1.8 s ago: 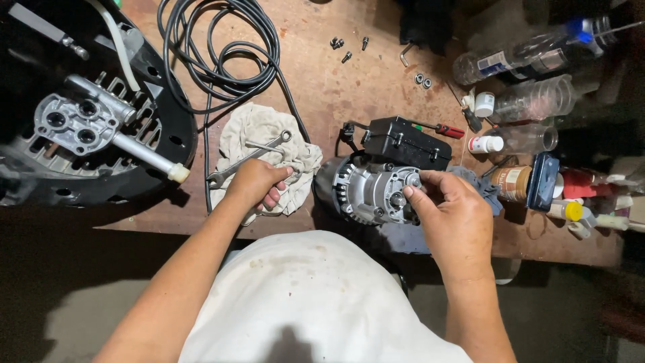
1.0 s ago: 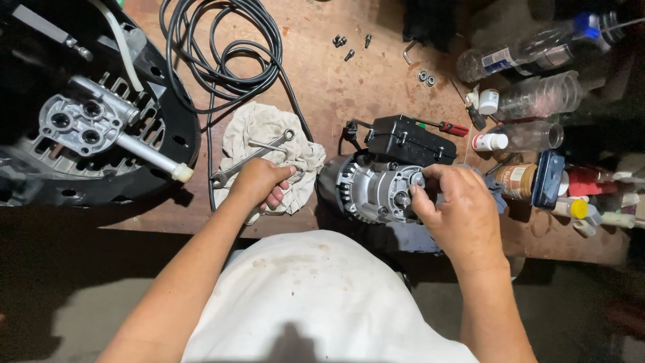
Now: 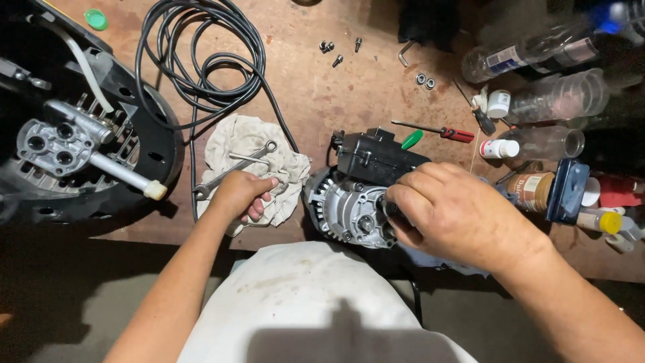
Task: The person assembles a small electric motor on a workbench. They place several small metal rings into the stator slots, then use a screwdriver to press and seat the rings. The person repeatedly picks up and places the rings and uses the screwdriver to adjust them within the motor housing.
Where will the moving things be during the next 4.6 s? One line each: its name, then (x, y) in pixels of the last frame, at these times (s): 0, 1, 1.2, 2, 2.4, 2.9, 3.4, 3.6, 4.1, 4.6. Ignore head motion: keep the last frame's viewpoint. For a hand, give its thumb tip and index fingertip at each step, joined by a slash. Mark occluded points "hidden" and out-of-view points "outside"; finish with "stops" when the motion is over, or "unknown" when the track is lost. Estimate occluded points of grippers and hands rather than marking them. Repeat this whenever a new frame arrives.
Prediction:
small metal seal ring: (391, 208) (410, 100) stops
small metal seal ring: (429, 84) (431, 84) (428, 83) (453, 157) (408, 230) (397, 231) stops
right hand: (392, 212)/(398, 198) (427, 92)/(437, 84) (424, 88)/(435, 78) (457, 159)/(457, 145) (409, 239)/(421, 240) (398, 244)/(397, 219) (391, 242)/(400, 222) stops

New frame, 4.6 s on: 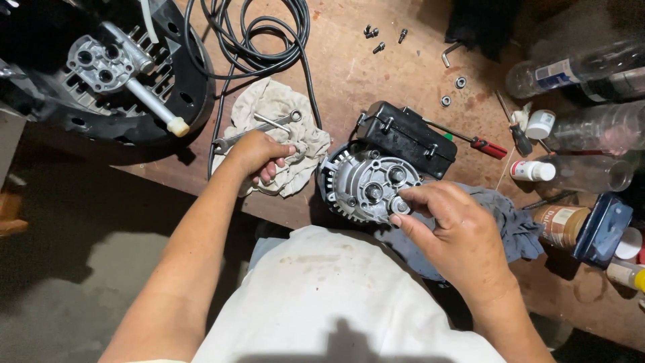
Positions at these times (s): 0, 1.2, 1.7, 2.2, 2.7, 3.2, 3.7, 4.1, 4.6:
right hand: (396, 218)/(405, 196) (415, 214)/(407, 186) (403, 220)/(401, 191) (401, 218)/(398, 189) (402, 211)/(407, 199) (399, 214)/(406, 204) (410, 213)/(411, 198) (404, 215)/(405, 198) (474, 120)/(478, 111)

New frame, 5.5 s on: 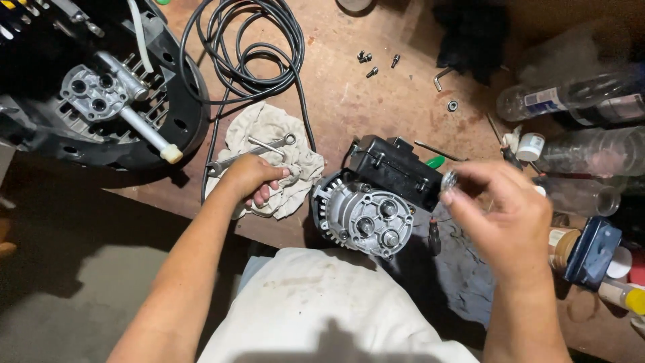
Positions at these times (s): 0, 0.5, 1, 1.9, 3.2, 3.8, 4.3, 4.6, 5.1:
small metal seal ring: (448, 182) (479, 188) (432, 214) (416, 224) (413, 225) (412, 225) (412, 224) (420, 224) (410, 222)
right hand: (448, 190)/(454, 173) (477, 197)/(483, 182) (429, 222)/(436, 202) (418, 232)/(424, 214) (413, 234)/(419, 215) (412, 234)/(419, 216) (411, 233)/(418, 215) (419, 233)/(425, 215) (406, 228)/(414, 219)

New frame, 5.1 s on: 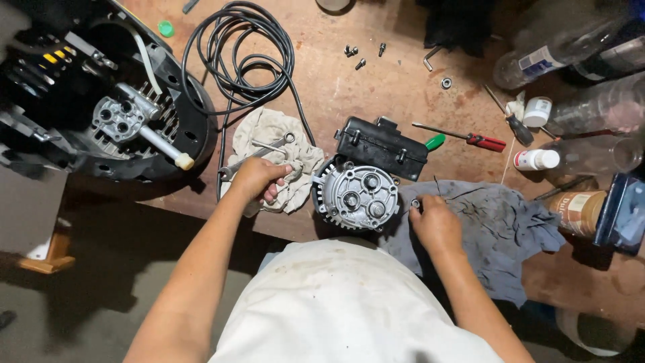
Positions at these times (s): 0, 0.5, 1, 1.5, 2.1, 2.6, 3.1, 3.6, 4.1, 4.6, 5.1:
small metal seal ring: (415, 204) (414, 203) (414, 207) hidden hidden hidden (267, 200) (138, 130) (127, 127) (123, 126) (119, 124)
left hand: (291, 169)/(283, 183) (289, 174)/(284, 187) (289, 180)/(282, 193) (270, 203)/(269, 201) (243, 207)/(246, 204) (209, 196)/(215, 194) (173, 239)/(185, 243) (116, 248)/(127, 256) (124, 248)/(132, 259) stops
right hand: (413, 211)/(420, 200) (410, 210)/(418, 199) (410, 213)/(420, 204) (413, 215)/(425, 207) (365, 205)/(370, 198) (365, 202)/(367, 198) (258, 183)/(265, 184) (139, 138)/(141, 121) (145, 149)/(128, 124) (111, 128)/(98, 109) (123, 130)/(120, 115)

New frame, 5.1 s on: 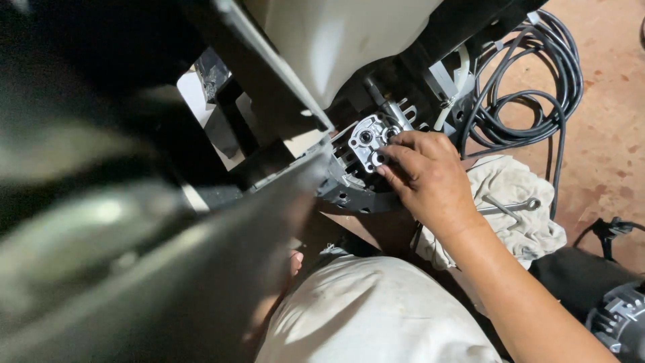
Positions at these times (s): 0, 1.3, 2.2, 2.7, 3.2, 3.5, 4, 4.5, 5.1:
small metal seal ring: (378, 158) outside outside hidden hidden hidden hidden hidden hidden
left hand: (298, 257)/(300, 264) (373, 272)/(375, 266) (505, 239)/(490, 251) (507, 235)/(489, 251) (510, 227)/(488, 247) (511, 228)/(490, 247) (529, 230)/(506, 255) (516, 230)/(494, 248) (521, 232)/(500, 250)
right hand: (379, 166)/(383, 149) outside outside outside outside outside outside outside outside

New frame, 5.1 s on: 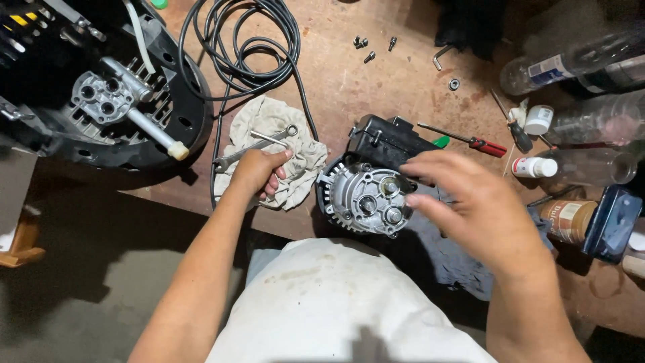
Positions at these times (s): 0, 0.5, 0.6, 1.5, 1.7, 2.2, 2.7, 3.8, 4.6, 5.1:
small metal seal ring: hidden (456, 214) (455, 216) (397, 186) (396, 185) (396, 188) (408, 184) (427, 188) (392, 186) (392, 189)
right hand: (412, 195)/(403, 170) (459, 224)/(463, 212) (453, 224)/(458, 212) (399, 188)/(400, 180) (396, 189)/(398, 182) (394, 195)/(395, 188) (408, 193)/(415, 174) (441, 187)/(426, 180) (399, 182)/(392, 173) (394, 196)/(395, 174)

